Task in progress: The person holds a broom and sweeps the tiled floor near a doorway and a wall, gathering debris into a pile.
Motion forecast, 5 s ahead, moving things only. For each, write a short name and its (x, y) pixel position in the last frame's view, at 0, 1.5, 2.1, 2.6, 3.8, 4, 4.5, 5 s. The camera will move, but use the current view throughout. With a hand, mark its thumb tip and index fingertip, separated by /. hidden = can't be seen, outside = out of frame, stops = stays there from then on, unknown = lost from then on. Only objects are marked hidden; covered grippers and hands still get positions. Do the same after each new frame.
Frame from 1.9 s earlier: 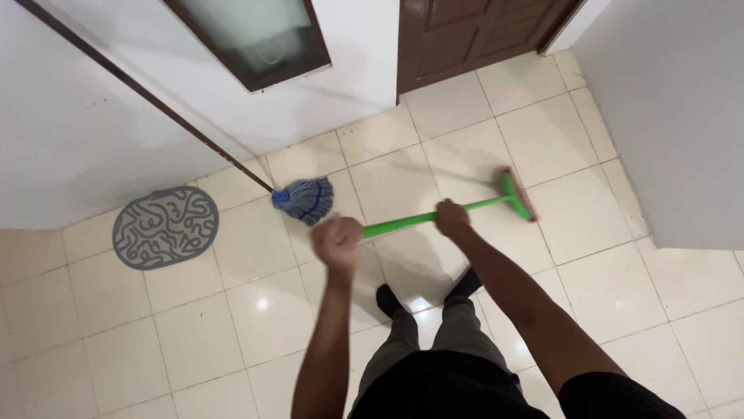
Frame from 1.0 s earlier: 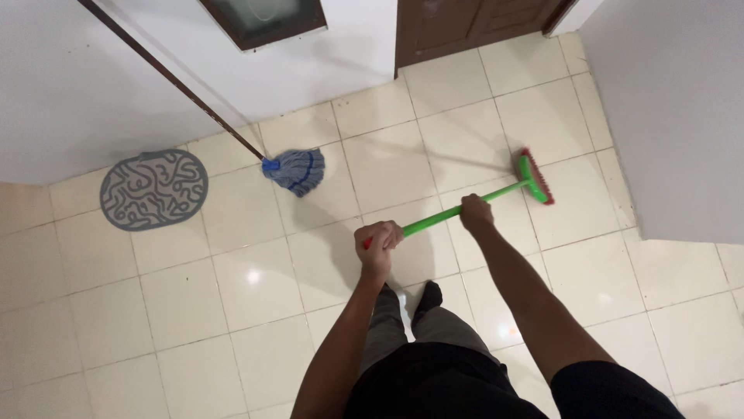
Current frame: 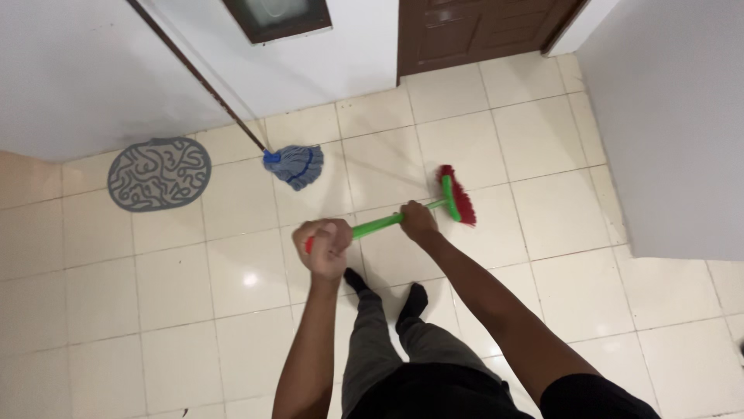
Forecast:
green broom with red bristles: (432, 205) (449, 189) (349, 150) (392, 166) (440, 129) (481, 124) (453, 46) (506, 63)
left hand: (329, 227)/(327, 249) (341, 207)/(334, 225) (171, 130)/(166, 158) (269, 149)/(266, 171) (334, 95)/(328, 117) (374, 95)/(365, 113) outside/(327, 29) (437, 8)/(423, 37)
right hand: (396, 215)/(404, 218) (420, 204)/(424, 204) (320, 166)/(328, 168) (371, 181)/(376, 183) (403, 148)/(409, 152) (440, 143)/(444, 145) (405, 87)/(408, 89) (450, 96)/(458, 105)

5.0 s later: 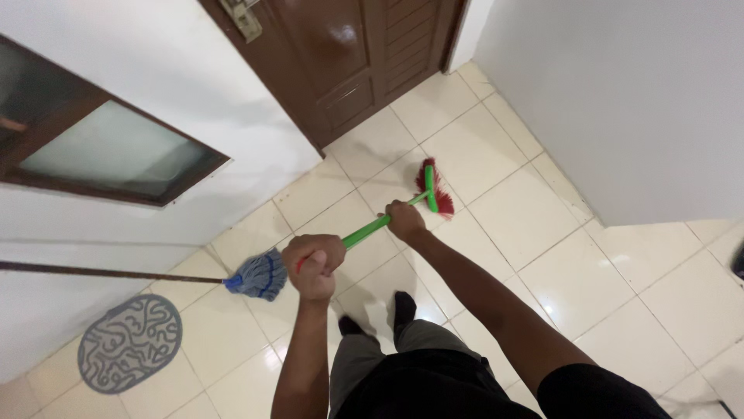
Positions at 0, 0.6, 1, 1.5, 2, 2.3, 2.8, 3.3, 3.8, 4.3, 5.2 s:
green broom with red bristles: (415, 200) (418, 131) (401, 124) (450, 137) (390, 78) (431, 115) (496, 162) (464, 109) (530, 174) (470, 77) (457, 26)
left hand: (321, 254)/(321, 272) (260, 134)/(259, 161) (277, 85)/(270, 105) (330, 83)/(319, 99) (272, 8)/(270, 23) (345, 62)/(333, 73) (398, 121)/(385, 132) (374, 74)/(358, 93) (437, 140)/(427, 155) (384, 56)/(375, 89) outside
right hand: (380, 215)/(391, 218) (384, 152)/(388, 152) (368, 144)/(371, 146) (420, 154)/(422, 156) (360, 101)/(361, 102) (400, 130)/(405, 139) (461, 176)/(461, 178) (418, 133)/(420, 131) (487, 188)/(488, 189) (430, 115)/(429, 113) (424, 71)/(425, 72)

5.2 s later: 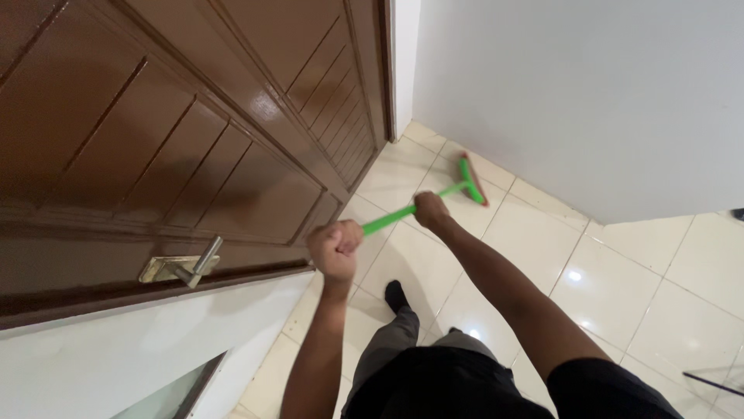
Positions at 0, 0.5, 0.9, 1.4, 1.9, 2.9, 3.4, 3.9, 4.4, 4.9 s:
green broom with red bristles: (444, 193) (437, 181) (499, 225) (419, 170) (508, 218) (547, 272) (617, 283) (541, 255) (622, 271) (511, 245)
left hand: (336, 236)/(335, 252) (332, 219)/(331, 232) (381, 221)/(381, 235) (288, 204)/(297, 224) (408, 237)/(405, 252) (466, 307)/(461, 323) (538, 298)/(528, 317) (490, 262)/(480, 285) (550, 283)/(538, 298) (429, 274)/(416, 299)
right hand: (415, 210)/(417, 210) (411, 201)/(412, 200) (467, 232)/(469, 232) (386, 189)/(388, 189) (477, 228)/(476, 229) (490, 274)/(493, 272) (552, 283)/(555, 281) (470, 253)/(476, 251) (561, 264)/(560, 264) (445, 242)/(450, 238)

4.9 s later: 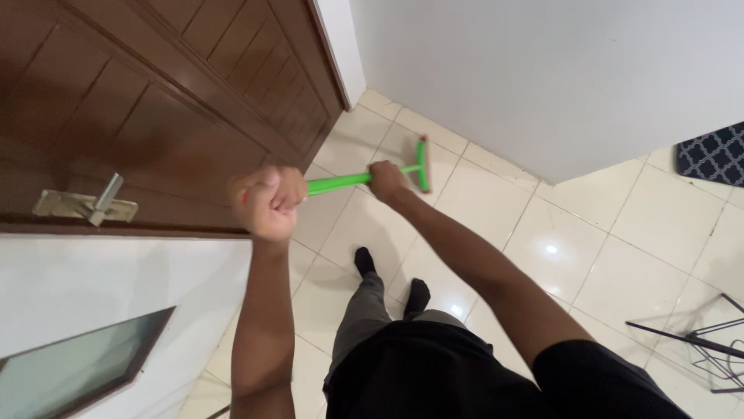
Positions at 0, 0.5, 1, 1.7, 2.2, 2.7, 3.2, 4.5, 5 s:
green broom with red bristles: (406, 170) (423, 174) (368, 141) (385, 138) (357, 140) (406, 186) (483, 209) (369, 201) (305, 214)
left hand: (271, 177)/(267, 206) (320, 168)/(324, 183) (219, 142)/(224, 161) (250, 130)/(254, 153) (198, 134)/(201, 161) (290, 186)/(293, 199) (362, 225)/(358, 248) (209, 261)/(223, 286) (137, 247)/(149, 268)
right hand: (366, 184)/(372, 181) (400, 184)/(401, 185) (352, 164)/(355, 162) (371, 156)/(373, 157) (341, 161)/(345, 158) (382, 197)/(384, 196) (450, 218)/(451, 217) (351, 220)/(355, 218) (289, 228)/(296, 225)

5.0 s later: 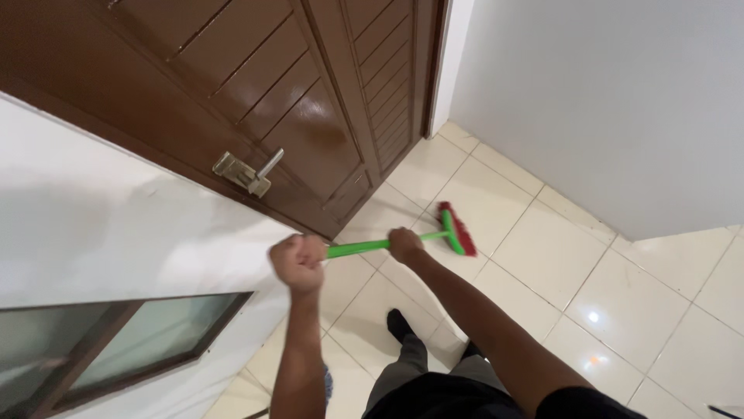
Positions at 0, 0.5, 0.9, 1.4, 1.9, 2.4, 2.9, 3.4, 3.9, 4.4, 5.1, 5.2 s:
green broom with red bristles: (424, 237) (499, 247) (396, 234) (491, 245) (470, 215) (513, 178) (516, 195) (411, 207) (503, 250) (424, 246) (516, 259) (535, 252)
left hand: (293, 241)/(296, 262) (381, 237)/(378, 257) (255, 249)/(261, 273) (391, 270)/(387, 285) (355, 223)/(353, 245) (431, 197)/(429, 214) (388, 202)/(391, 222) (307, 262)/(314, 286) (408, 288)/(410, 311) (299, 343)/(306, 370) (452, 306)/(446, 327) (468, 296)/(462, 317)
right hand: (388, 247)/(393, 245) (465, 252)/(469, 252) (368, 247)/(373, 246) (462, 253)/(463, 253) (429, 226)/(434, 224) (470, 196)/(471, 196) (469, 214)/(473, 213) (366, 230)/(384, 230) (458, 253)/(473, 258) (387, 253)/(397, 255) (470, 263)/(480, 265) (488, 258)/(498, 259)

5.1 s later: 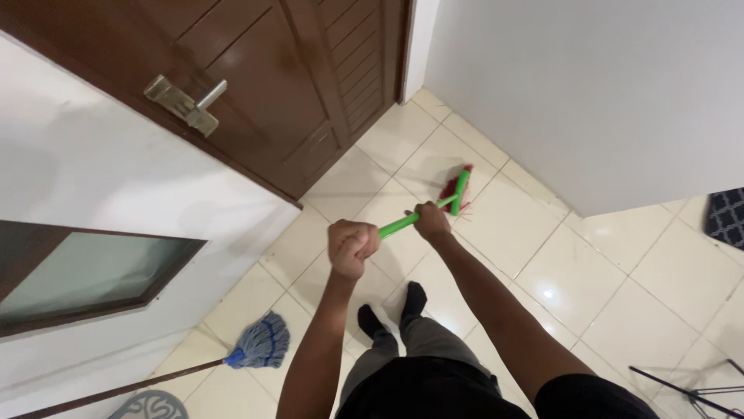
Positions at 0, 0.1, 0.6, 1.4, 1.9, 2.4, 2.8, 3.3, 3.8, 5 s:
green broom with red bristles: (442, 204) (460, 198) (385, 154) (432, 218) (287, 242) (408, 238) (460, 233) (352, 202) (417, 186) (376, 160)
left hand: (362, 235)/(356, 256) (380, 227)/(374, 249) (257, 243)/(273, 245) (305, 242)/(305, 266) (79, 299)/(96, 336) (284, 263)/(289, 293) (327, 267)/(336, 292) (214, 308)/(230, 332) (301, 205)/(310, 231) (320, 118)/(313, 149)
right hand: (406, 213)/(417, 216) (425, 209)/(435, 211) (359, 173)/(362, 172) (407, 225)/(411, 223) (267, 245)/(270, 242) (381, 244)/(385, 242) (426, 230)/(431, 232) (334, 222)/(335, 221) (391, 201)/(393, 198) (389, 174)/(388, 172)

